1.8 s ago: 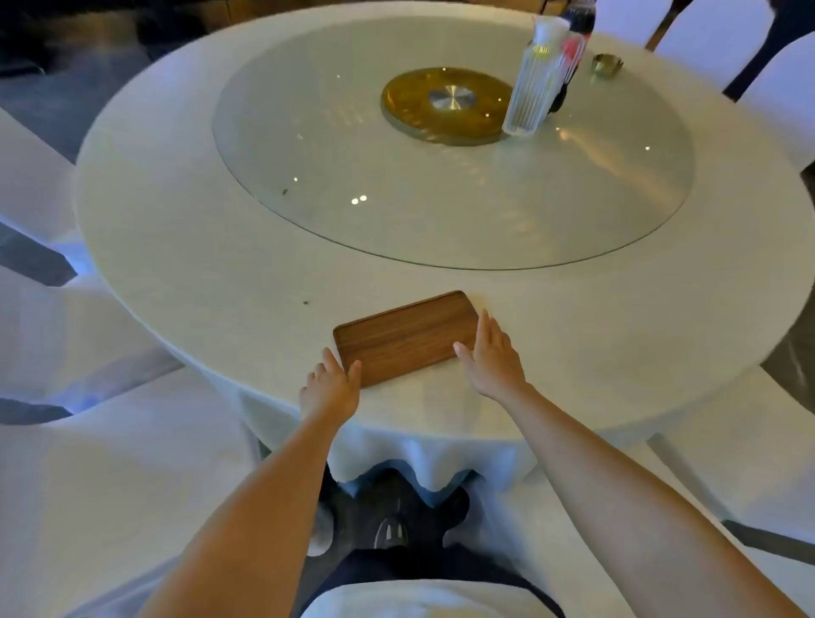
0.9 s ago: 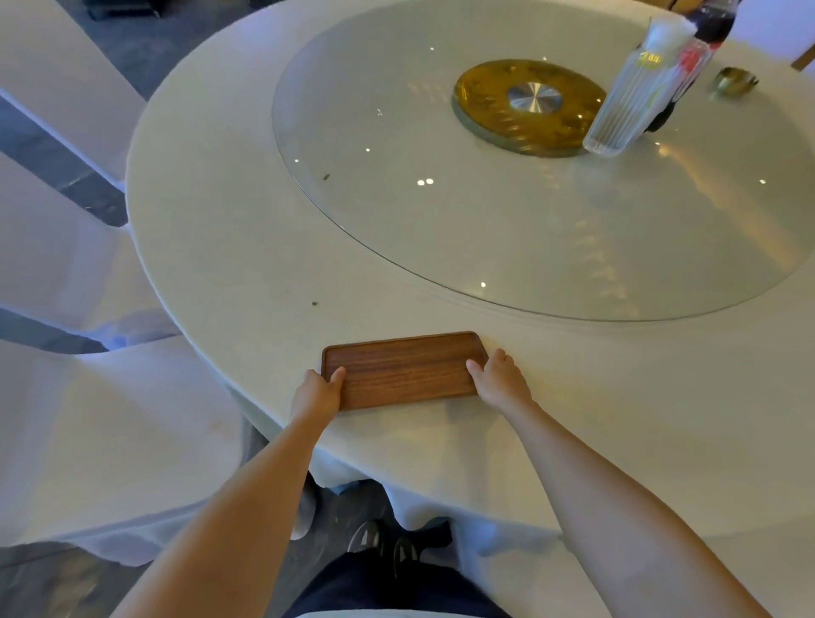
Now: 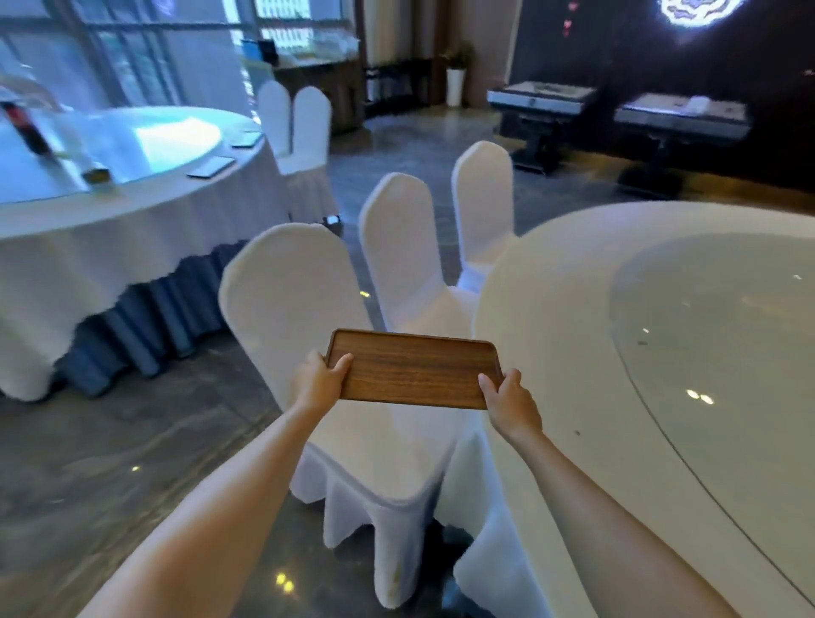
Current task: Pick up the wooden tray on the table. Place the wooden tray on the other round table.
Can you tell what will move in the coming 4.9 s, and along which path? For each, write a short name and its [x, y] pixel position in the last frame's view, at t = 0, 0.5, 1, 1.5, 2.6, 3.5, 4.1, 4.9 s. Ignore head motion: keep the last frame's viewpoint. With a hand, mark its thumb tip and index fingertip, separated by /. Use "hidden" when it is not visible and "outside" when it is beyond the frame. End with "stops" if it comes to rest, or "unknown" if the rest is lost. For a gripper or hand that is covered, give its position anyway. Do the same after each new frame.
brown wooden tray: [414, 370] [142, 318] [60, 272] [76, 212] [215, 162] [223, 148] [219, 162] [220, 166]
left hand: [347, 351]/[328, 369] [59, 320]/[46, 343] outside [19, 213]/[8, 232] [187, 160]/[181, 170] [197, 153]/[194, 164] [198, 172]/[200, 183] [198, 176]/[200, 185]
right hand: [484, 374]/[498, 379] [216, 303]/[240, 309] [127, 254]/[151, 259] [131, 203]/[150, 208] [243, 158]/[256, 164] [248, 141]/[252, 148] [233, 154]/[237, 158] [234, 160]/[237, 162]

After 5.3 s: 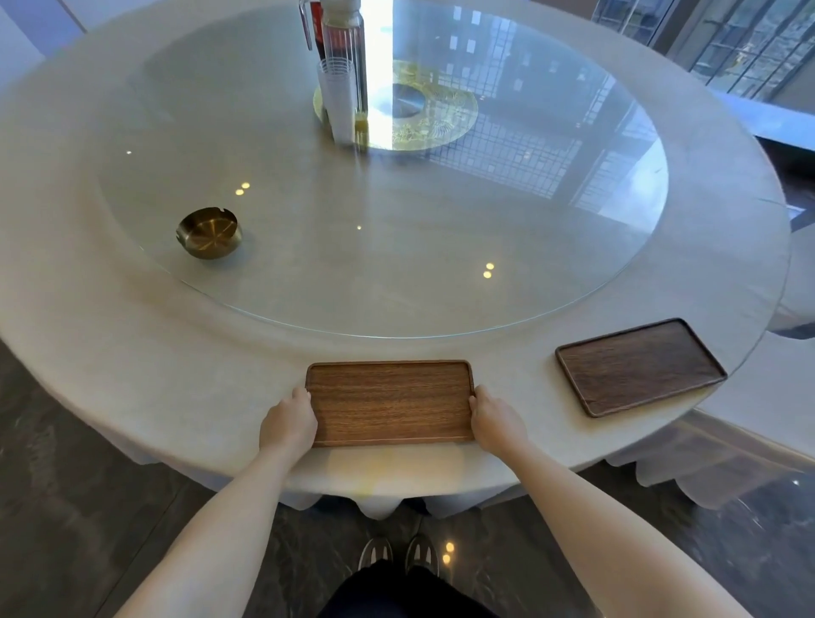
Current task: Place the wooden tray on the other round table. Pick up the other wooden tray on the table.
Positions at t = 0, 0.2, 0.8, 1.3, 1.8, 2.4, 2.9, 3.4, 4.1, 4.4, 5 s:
dark wooden tray: [641, 367] [641, 367] [641, 367] [641, 367] [633, 366] [597, 347] [459, 352] [390, 398] stops
left hand: [304, 389]/[302, 396] [303, 388]/[301, 394] [385, 337]/[376, 347] [551, 351]/[533, 357] [572, 359]/[537, 364] [533, 323]/[501, 334] [371, 327]/[354, 340] [301, 373]/[293, 382] [297, 380]/[294, 379] [318, 374]/[300, 388] [334, 373]/[302, 389]
right hand: [473, 397]/[474, 409] [472, 395]/[476, 408] [531, 362]/[539, 366] [671, 350]/[672, 353] [706, 342]/[706, 350] [669, 331]/[669, 349] [544, 332]/[543, 351] [477, 379]/[482, 400] [467, 383]/[477, 404] [456, 382]/[473, 399] [452, 396]/[471, 395]

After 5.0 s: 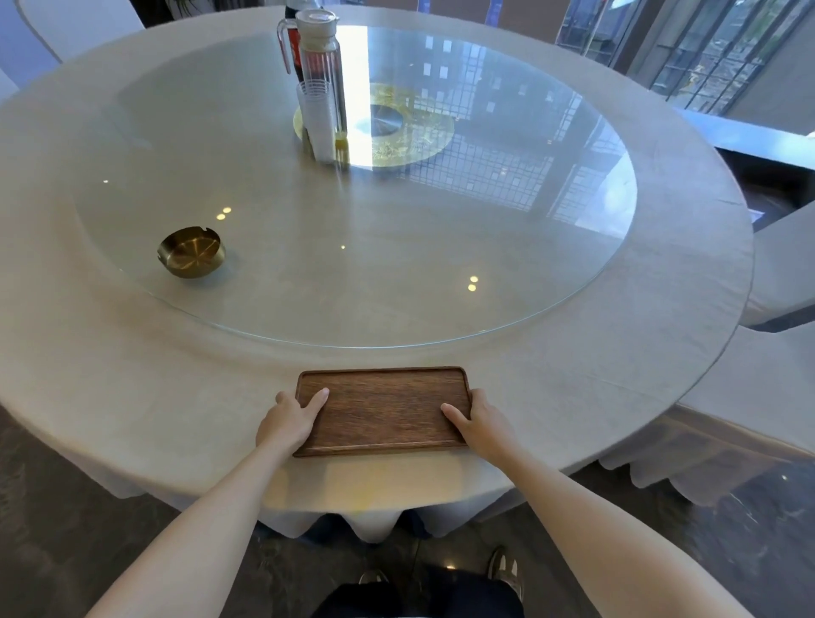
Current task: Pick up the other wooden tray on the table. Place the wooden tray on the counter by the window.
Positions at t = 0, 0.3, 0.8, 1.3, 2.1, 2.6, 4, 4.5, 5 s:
dark wooden tray: [382, 409] [419, 396] [672, 358] outside outside outside outside outside outside
left hand: [323, 388]/[290, 407] [362, 364]/[329, 379] [620, 305]/[568, 317] outside outside outside outside outside outside
right hand: [444, 403]/[463, 402] [484, 401]/[494, 394] [759, 388]/[756, 382] outside outside outside outside outside outside

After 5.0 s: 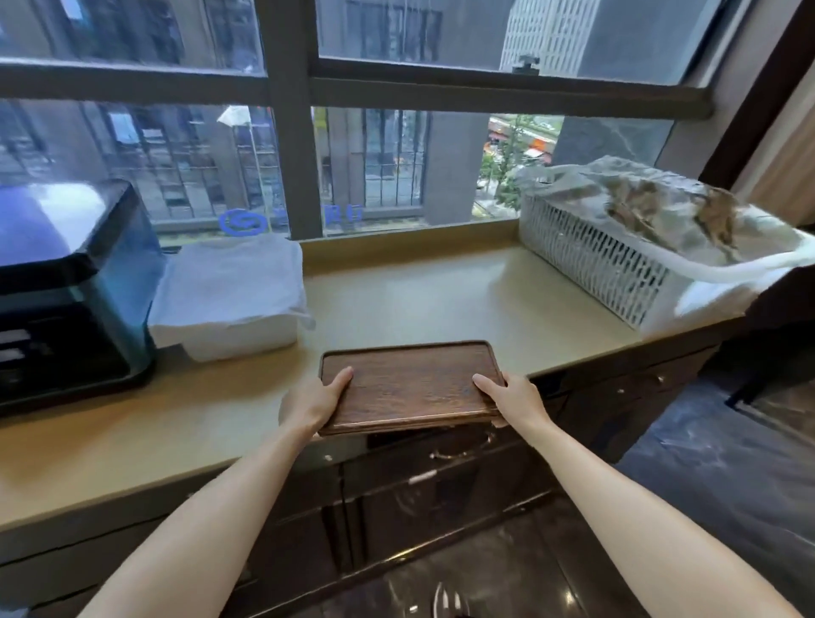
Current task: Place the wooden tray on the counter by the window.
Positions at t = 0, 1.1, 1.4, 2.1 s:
dark wooden tray: [410, 385] [404, 268] [402, 266] [396, 260]
left hand: [348, 366]/[324, 389] [368, 258]/[350, 277] [366, 258]/[347, 274] [353, 240]/[335, 249]
right hand: [474, 373]/[480, 384] [439, 258]/[443, 267] [437, 256]/[440, 263] [430, 248]/[442, 251]

